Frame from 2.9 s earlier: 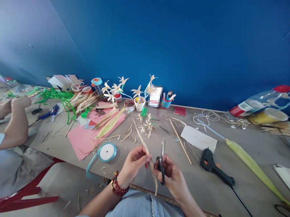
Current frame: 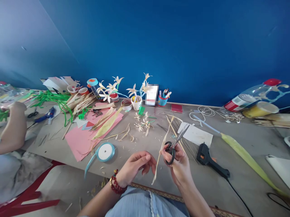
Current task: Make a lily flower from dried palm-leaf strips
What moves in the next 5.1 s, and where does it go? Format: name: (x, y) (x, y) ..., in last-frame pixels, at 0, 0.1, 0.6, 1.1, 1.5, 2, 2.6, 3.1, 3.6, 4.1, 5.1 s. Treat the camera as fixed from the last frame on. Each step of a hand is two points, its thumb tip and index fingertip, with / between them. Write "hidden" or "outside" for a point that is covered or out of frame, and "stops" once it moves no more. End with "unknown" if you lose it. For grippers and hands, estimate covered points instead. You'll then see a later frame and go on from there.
black-handled scissors: (174, 146) (175, 146) (170, 150) (173, 149) (171, 150) (172, 146) (167, 146) (167, 146) (160, 164) (157, 166) (166, 153)
long dried palm-leaf strip: (161, 149) (162, 148) (161, 147) (163, 147) (162, 147) (160, 148) (155, 150) (155, 149) (150, 145) (150, 146) (157, 143)
left hand: (150, 154)/(155, 165) (153, 158)/(157, 166) (157, 161)/(153, 163) (154, 162)/(153, 166) (157, 161)/(152, 163) (157, 167)/(151, 169) (155, 155)/(151, 159) (155, 156)/(151, 159) (149, 151)/(147, 155) (150, 151)/(147, 155) (153, 156)/(152, 157)
right hand: (161, 150)/(167, 148) (162, 150)/(166, 148) (158, 156)/(164, 152) (159, 156)/(166, 153) (157, 156)/(165, 154) (159, 152)/(165, 149) (155, 151)/(163, 149) (157, 150)/(164, 150) (158, 168)/(160, 169) (158, 171)/(157, 174) (154, 158)/(161, 156)

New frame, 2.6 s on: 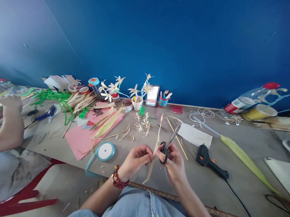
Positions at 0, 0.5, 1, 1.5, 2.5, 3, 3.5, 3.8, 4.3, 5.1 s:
black-handled scissors: (167, 146) (168, 146) (160, 164) (157, 165) (167, 153) (160, 167) (151, 168) (149, 167) (144, 165) (138, 161)
long dried palm-leaf strip: (155, 149) (156, 149) (150, 145) (150, 146) (158, 143) (147, 141) (146, 141) (144, 140) (139, 138) (133, 134)
left hand: (156, 155)/(152, 159) (156, 156)/(152, 159) (150, 150)/(148, 154) (150, 151)/(148, 155) (154, 156)/(152, 157) (147, 155)/(145, 162) (146, 157)/(143, 163) (143, 156)/(141, 162) (139, 155)/(137, 161) (133, 152)/(130, 157)
right hand: (156, 151)/(163, 150) (157, 150)/(164, 150) (158, 168)/(160, 169) (158, 170)/(157, 174) (154, 158)/(162, 156) (157, 171)/(159, 174) (152, 175)/(153, 176) (148, 173)/(151, 175) (144, 170)/(147, 174) (136, 164)/(141, 171)

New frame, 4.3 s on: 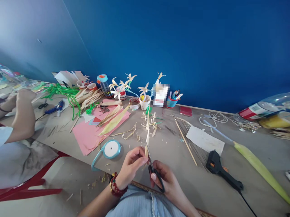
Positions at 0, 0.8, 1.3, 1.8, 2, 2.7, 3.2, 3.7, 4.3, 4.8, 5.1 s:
black-handled scissors: (152, 168) (146, 162) (147, 163) (152, 168) (153, 169) (157, 169) (157, 166) (156, 166) (154, 164) (148, 154) (144, 147)
long dried palm-leaf strip: (148, 139) (142, 134) (146, 133) (153, 143) (156, 145) (159, 159) (158, 151) (157, 154) (154, 152) (140, 145) (133, 140)
left hand: (148, 157)/(145, 162) (140, 153)/(138, 157) (138, 155)/(136, 159) (138, 163)/(132, 164) (137, 162)/(133, 162) (135, 150)/(132, 154) (133, 145)/(130, 148) (132, 145)/(129, 147) (129, 142)/(126, 145) (127, 134)/(124, 136) (127, 127)/(124, 130)
right hand: (153, 173)/(154, 177) (145, 166)/(148, 173) (147, 169)/(151, 172) (152, 175)/(156, 177) (154, 177)/(158, 177) (156, 178)/(165, 177) (155, 174)/(164, 172) (154, 175)/(165, 172) (149, 173)/(163, 170) (142, 161)/(155, 160) (140, 149)/(149, 153)

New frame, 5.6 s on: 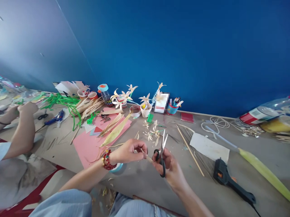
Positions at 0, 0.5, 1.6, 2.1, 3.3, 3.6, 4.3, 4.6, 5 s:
black-handled scissors: (161, 155) (173, 159) (171, 172) (170, 173) (166, 173) (166, 173) (166, 174) (165, 174) (162, 172)
short palm-leaf petal piece: (149, 159) (161, 155) (162, 152) (162, 154) (156, 158) (156, 159) (154, 153) (153, 152) (148, 149)
left hand: (145, 156)/(145, 157) (163, 158)/(160, 163) (166, 158)/(161, 162) (166, 158)/(160, 163) (158, 157)/(153, 162) (157, 158)/(153, 162) (154, 151)/(151, 153) (154, 150)/(150, 152) (150, 148)/(146, 150)
right hand: (150, 162)/(156, 158) (163, 166)/(168, 164) (174, 180)/(175, 182) (172, 180)/(174, 182) (166, 181)/(169, 181) (168, 181)/(171, 181) (169, 184)/(171, 184) (167, 183)/(172, 184) (162, 181)/(170, 181)

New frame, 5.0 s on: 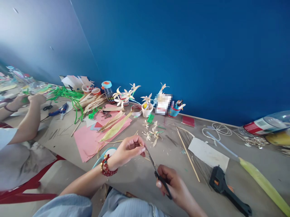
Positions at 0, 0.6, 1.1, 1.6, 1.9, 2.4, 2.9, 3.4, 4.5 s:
black-handled scissors: (157, 172) (152, 165) (159, 169) (160, 170) (160, 169) (159, 169) (159, 169) (171, 160) (174, 181)
short palm-leaf petal piece: (145, 148) (139, 144) (151, 150) (152, 150) (151, 150) (151, 151) (150, 150) (156, 162) (170, 161)
left hand: (147, 148)/(143, 149) (140, 140)/(137, 143) (150, 145)/(147, 149) (151, 145)/(147, 150) (149, 145)/(146, 149) (149, 146)/(146, 149) (149, 145)/(146, 149) (156, 155)/(152, 155) (171, 165)/(167, 168)
right hand: (156, 181)/(164, 182) (151, 169)/(156, 175) (161, 177)/(162, 180) (160, 176)/(164, 178) (159, 175)/(164, 178) (159, 177)/(163, 179) (159, 176)/(164, 178) (160, 166)/(163, 161) (177, 190)/(174, 191)

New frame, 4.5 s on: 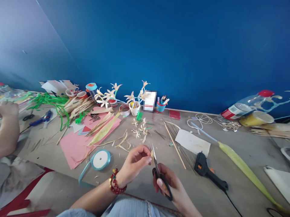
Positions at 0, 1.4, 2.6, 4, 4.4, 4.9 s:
black-handled scissors: (158, 172) (154, 170) (154, 169) (162, 155) (169, 153) (169, 158)
short palm-leaf petal piece: (152, 154) (148, 153) (147, 156) (149, 163) (152, 162) (150, 159)
left hand: (153, 157)/(150, 160) (149, 154)/(146, 159) (148, 157)/(144, 160) (149, 168)/(147, 167) (151, 166)/(149, 167) (151, 159)/(149, 162)
right hand: (159, 179)/(159, 181) (153, 177)/(156, 179) (154, 179)/(157, 180) (151, 163)/(156, 156) (155, 158)/(161, 154) (156, 163)/(161, 157)

